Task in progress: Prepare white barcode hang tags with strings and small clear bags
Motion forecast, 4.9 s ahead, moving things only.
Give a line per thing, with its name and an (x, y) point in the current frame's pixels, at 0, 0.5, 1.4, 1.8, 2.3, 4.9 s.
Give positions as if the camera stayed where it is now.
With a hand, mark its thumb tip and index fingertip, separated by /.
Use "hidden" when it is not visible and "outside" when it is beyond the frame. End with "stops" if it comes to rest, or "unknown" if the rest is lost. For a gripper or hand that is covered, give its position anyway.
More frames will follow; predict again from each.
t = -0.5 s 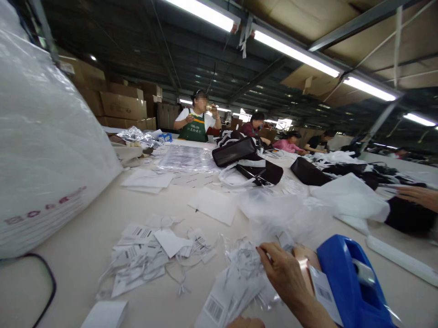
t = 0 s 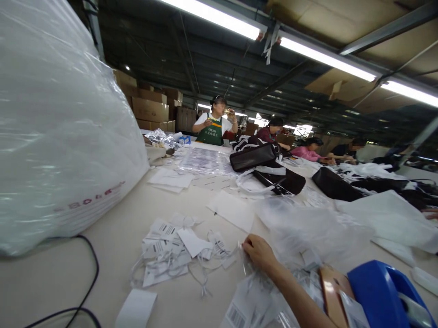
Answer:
small clear plastic bag: (246, 261) (295, 290) outside outside outside outside
right hand: (240, 238)/(241, 237) (296, 266)/(295, 277) outside outside outside outside

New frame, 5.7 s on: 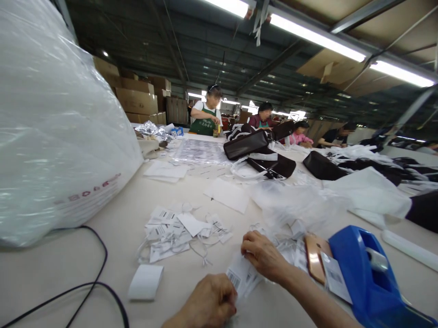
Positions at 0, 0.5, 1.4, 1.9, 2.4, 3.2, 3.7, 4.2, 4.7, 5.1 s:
small clear plastic bag: (233, 317) (234, 314) (230, 326) outside outside outside outside outside outside outside
white barcode hang tag with string: (237, 273) (237, 273) (242, 283) (241, 293) (259, 318) (262, 292) (267, 302) (307, 294) (300, 293) (278, 306)
left hand: (229, 312)/(232, 317) (228, 313)/(229, 316) (234, 315)/(235, 319) (243, 318)/(241, 305) outside/(262, 322) (267, 327)/(261, 326) outside outside outside outside
right hand: (249, 252)/(241, 257) (257, 231)/(251, 233) (263, 237)/(262, 240) (264, 238)/(261, 242) (281, 219)/(277, 220) (293, 292)/(286, 313) (276, 296)/(274, 311) (330, 289)/(327, 285) (314, 292)/(309, 290) (293, 301)/(288, 308)

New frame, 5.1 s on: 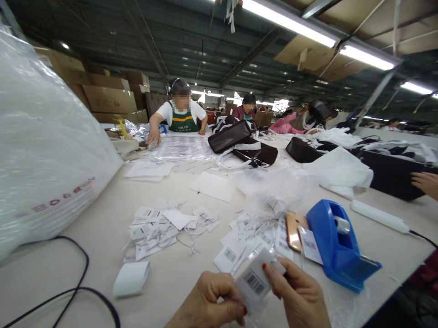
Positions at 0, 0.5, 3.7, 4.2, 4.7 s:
small clear plastic bag: (250, 308) (256, 316) (254, 315) (251, 316) (250, 315)
white barcode hang tag with string: (257, 277) (296, 267) hidden hidden (264, 285)
left hand: (251, 315)/(251, 321) (250, 322)/(249, 315) (252, 319)/(247, 319) (250, 326)/(250, 327) (255, 327)/outside
right hand: (265, 268)/(262, 276) (288, 266)/(291, 264) unknown

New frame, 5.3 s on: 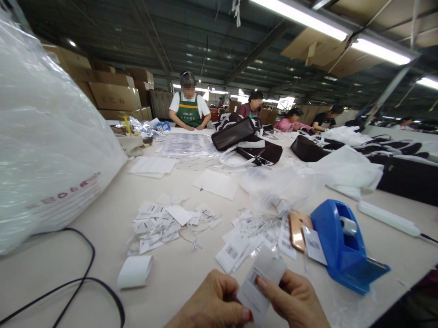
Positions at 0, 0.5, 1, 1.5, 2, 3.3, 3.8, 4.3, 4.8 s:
small clear plastic bag: (252, 308) (255, 302) (257, 301) (253, 294) (248, 292) (232, 312) (232, 305) (232, 308) (233, 311)
white barcode hang tag with string: (261, 282) (259, 283) (260, 285) (257, 285) (248, 293) (232, 311) (231, 307) (232, 309) (231, 313)
left hand: (255, 319)/(255, 319) (256, 324)/(260, 320) outside/(267, 325) (253, 312)/(251, 313) (254, 307)/(249, 309) (255, 301)/(253, 305) (249, 287)/(248, 293) (250, 290)/(250, 288) (247, 309)/(253, 300)
right hand: (257, 278)/(255, 286) (256, 271)/(256, 285) (257, 275)/(253, 287) (254, 280)/(252, 293) (264, 270)/(263, 278) (250, 280)/(254, 304) (251, 284)/(254, 297) (250, 280)/(256, 292) (270, 301)/(267, 276)

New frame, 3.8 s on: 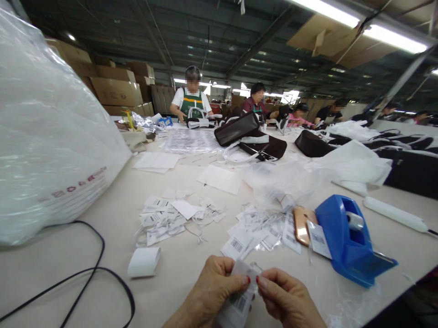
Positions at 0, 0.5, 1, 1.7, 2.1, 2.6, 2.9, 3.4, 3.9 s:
small clear plastic bag: (239, 294) (239, 298) (241, 300) (254, 300) stops
white barcode hang tag with string: (238, 296) (239, 299) (239, 302) (255, 300) (252, 304) stops
left hand: (256, 278)/(254, 283) (258, 281)/(256, 279) (254, 299)/(259, 291) (241, 260)/(249, 273) (244, 281)/(247, 285) (234, 281)/(243, 287) (238, 281)/(236, 294) (242, 298)/(240, 301) (233, 318)/(240, 314)
right hand: (257, 276)/(260, 288) (257, 272)/(262, 283) (277, 291)/(274, 268) (273, 289)/(275, 296) (265, 294)/(266, 297) (265, 288)/(261, 296) (268, 290)/(259, 294) (267, 305)/(265, 311) (276, 317)/(266, 311)

